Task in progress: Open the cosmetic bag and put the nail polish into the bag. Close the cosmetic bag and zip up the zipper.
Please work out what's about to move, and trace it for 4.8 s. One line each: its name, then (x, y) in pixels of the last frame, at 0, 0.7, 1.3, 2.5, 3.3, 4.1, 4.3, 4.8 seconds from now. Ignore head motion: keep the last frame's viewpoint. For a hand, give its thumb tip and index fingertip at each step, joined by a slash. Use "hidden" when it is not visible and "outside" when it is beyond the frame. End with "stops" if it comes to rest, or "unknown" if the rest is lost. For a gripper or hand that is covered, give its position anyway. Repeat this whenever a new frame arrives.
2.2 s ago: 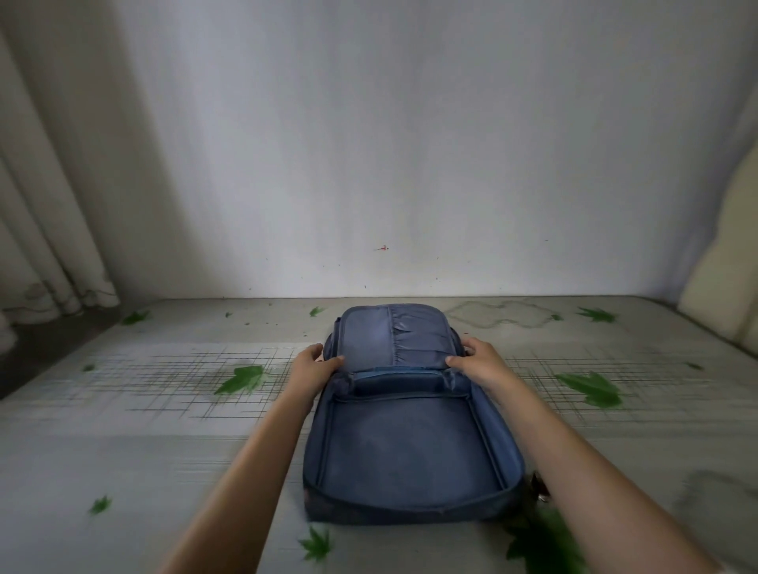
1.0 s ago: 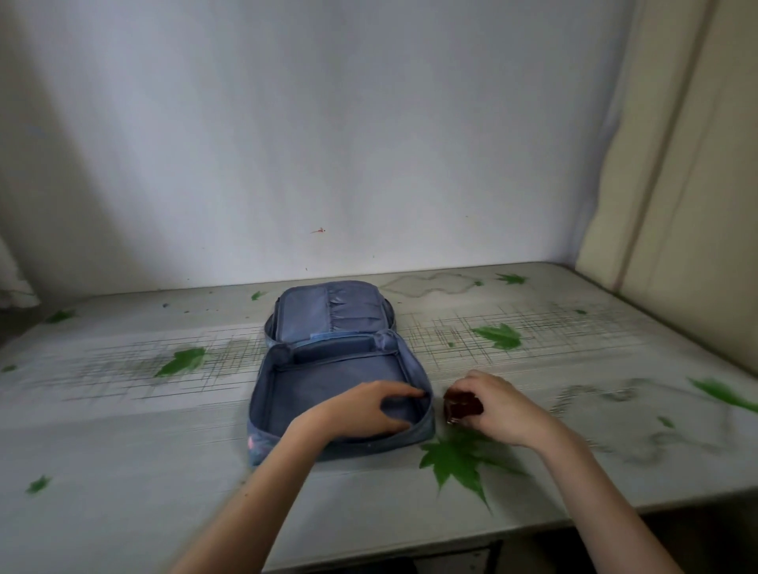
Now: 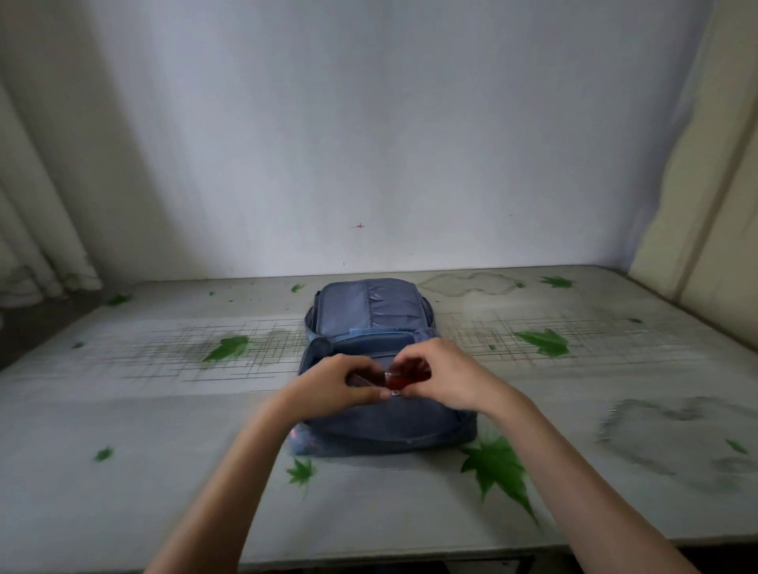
red nail polish bottle: (410, 379) (391, 414) (399, 416) stops
left hand: (391, 397)/(391, 383) (372, 417)/(363, 402) (357, 333)/(357, 327) (308, 301)/(323, 303) (296, 323)/(309, 323) (294, 322)/(303, 329) (302, 320)/(312, 327) (312, 320)/(312, 318)
right hand: (395, 394)/(386, 369) (373, 417)/(371, 398) (403, 328)/(393, 328) (430, 300)/(425, 301) (431, 322)/(425, 322) (441, 316)/(435, 321) (434, 317)/(428, 319) (429, 316)/(432, 306)

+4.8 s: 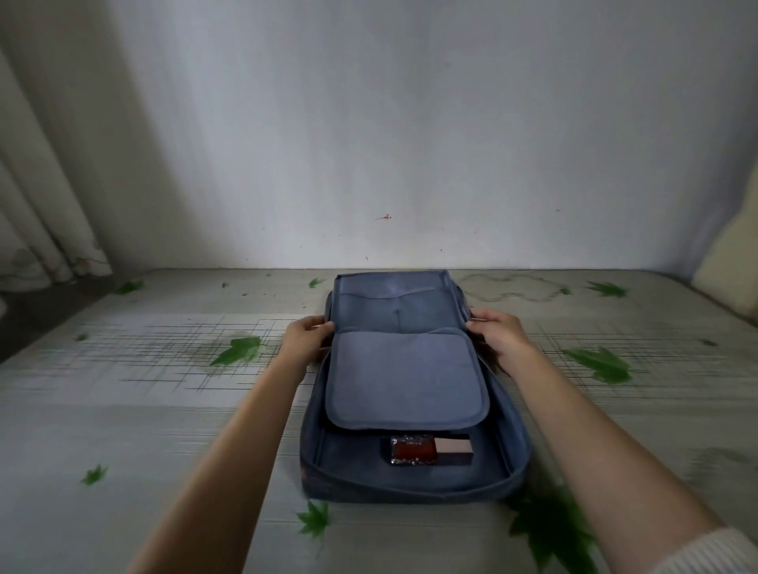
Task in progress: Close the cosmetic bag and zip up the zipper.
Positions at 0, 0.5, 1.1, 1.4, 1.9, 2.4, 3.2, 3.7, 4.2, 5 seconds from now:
blue-grey flamingo cosmetic bag: (406, 393) (404, 375) (411, 407) (410, 406) (412, 407) (412, 408) (393, 394) (394, 392) (399, 391) (405, 382)
left hand: (332, 325)/(331, 321) (321, 323)/(322, 306) (313, 341)/(320, 326) (310, 357)/(319, 336) (304, 343)/(325, 339) (307, 336)/(342, 350) (286, 364)/(301, 363) (282, 335)/(316, 349) (304, 344)/(345, 357) (329, 411)/(339, 383)
right hand: (464, 327)/(467, 314) (479, 311)/(478, 301) (486, 338)/(481, 330) (483, 357)/(481, 342) (499, 335)/(486, 325) (498, 374)/(487, 362) (492, 353)/(475, 352) (492, 359)/(508, 350) (449, 380)/(472, 367) (436, 364)/(434, 334)

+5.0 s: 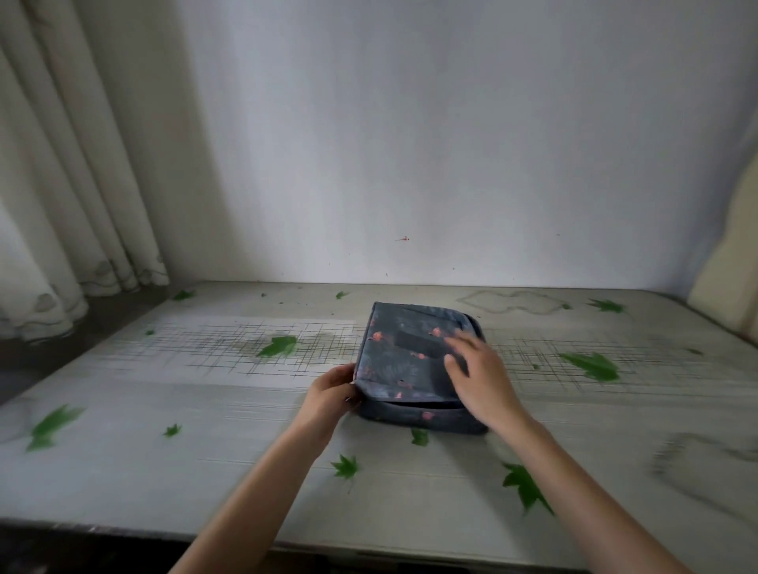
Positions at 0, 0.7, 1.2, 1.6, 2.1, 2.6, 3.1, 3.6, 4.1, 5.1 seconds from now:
left hand: (356, 390)/(365, 368) (355, 394)/(356, 391) (360, 409)/(362, 410) (360, 406)/(367, 402) (339, 403)/(361, 399) (364, 379)/(371, 400) (363, 382)/(366, 404) (363, 383)/(367, 405) (362, 382)/(366, 405) (340, 358)/(347, 375)
right hand: (444, 352)/(443, 329) (363, 378)/(351, 357) (368, 376)/(354, 356) (372, 405)/(358, 380) (375, 402)/(369, 393) (369, 403)/(370, 397) (409, 403)/(417, 406) (458, 402)/(470, 407) (494, 394)/(505, 399) (463, 352)/(472, 359)

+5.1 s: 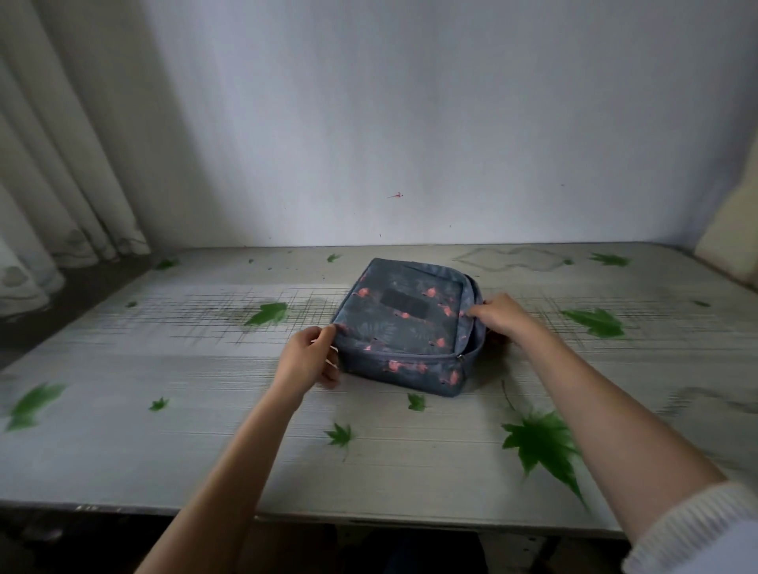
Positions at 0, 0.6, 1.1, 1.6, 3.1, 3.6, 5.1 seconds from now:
blue-grey flamingo cosmetic bag: (409, 324) (431, 324) (424, 329) (425, 331) (403, 348) (402, 351) (388, 338)
left hand: (331, 324)/(340, 341) (368, 316)/(351, 307) (351, 341)/(343, 304) (363, 311)/(351, 281) (466, 287)/(474, 289) (465, 293)/(472, 293) (428, 278)/(431, 275)
right hand: (461, 313)/(471, 320) (460, 357)/(458, 380) (442, 378)/(452, 405) (524, 343)/(514, 351) (487, 317)/(463, 301) (482, 313)/(465, 312) (491, 342)/(486, 342)

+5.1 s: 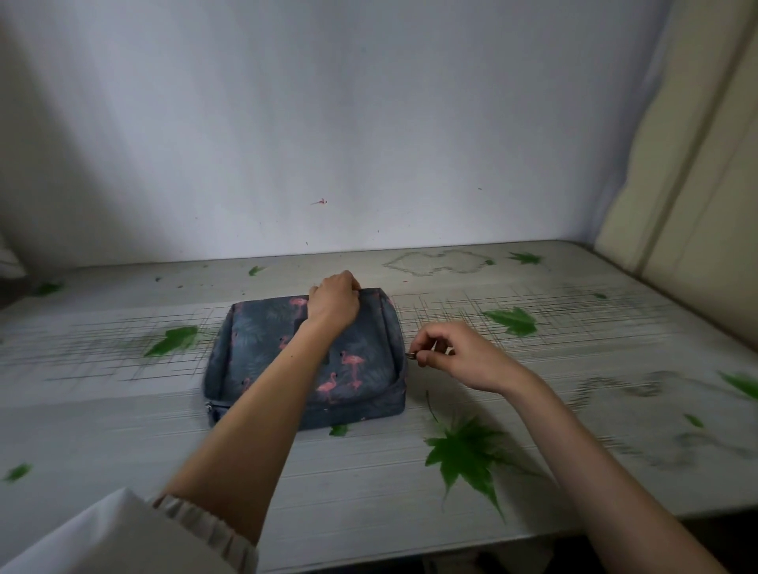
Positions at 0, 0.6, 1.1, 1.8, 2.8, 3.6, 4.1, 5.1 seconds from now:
left hand: (350, 290)/(354, 285) (395, 332)/(404, 334) (401, 318)/(407, 323) (329, 331)/(343, 323) (220, 367)/(232, 375) (222, 367)/(232, 379) (221, 367)/(233, 372) (381, 395)/(359, 385)
right hand: (412, 354)/(407, 354) (408, 351)/(407, 357) (387, 389)/(390, 391) (377, 377)/(383, 388) (201, 415)/(225, 401) (275, 407)/(289, 413) (312, 410)/(324, 420) (386, 383)/(379, 373)

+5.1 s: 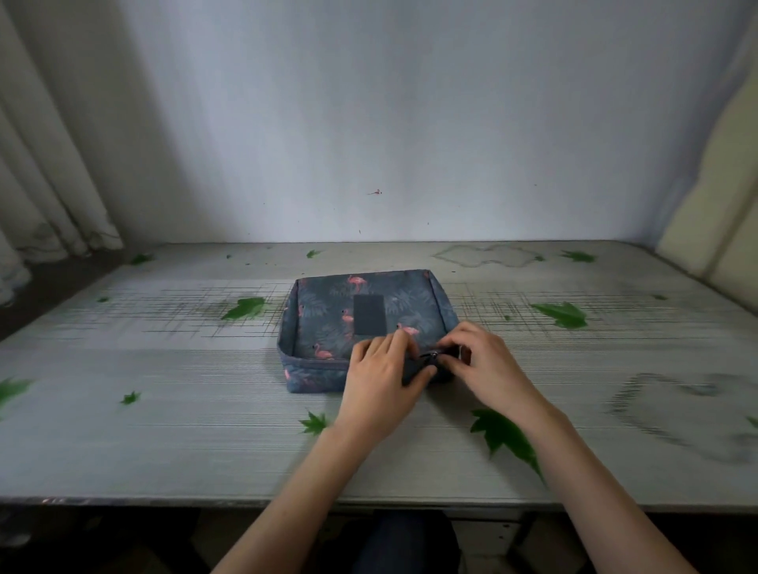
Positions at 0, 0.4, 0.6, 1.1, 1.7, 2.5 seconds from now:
left hand: (433, 364)/(413, 354) (432, 365)/(416, 360) (428, 359)/(411, 362) (404, 367)/(388, 374) (370, 373)/(353, 383) (367, 373)/(347, 372)

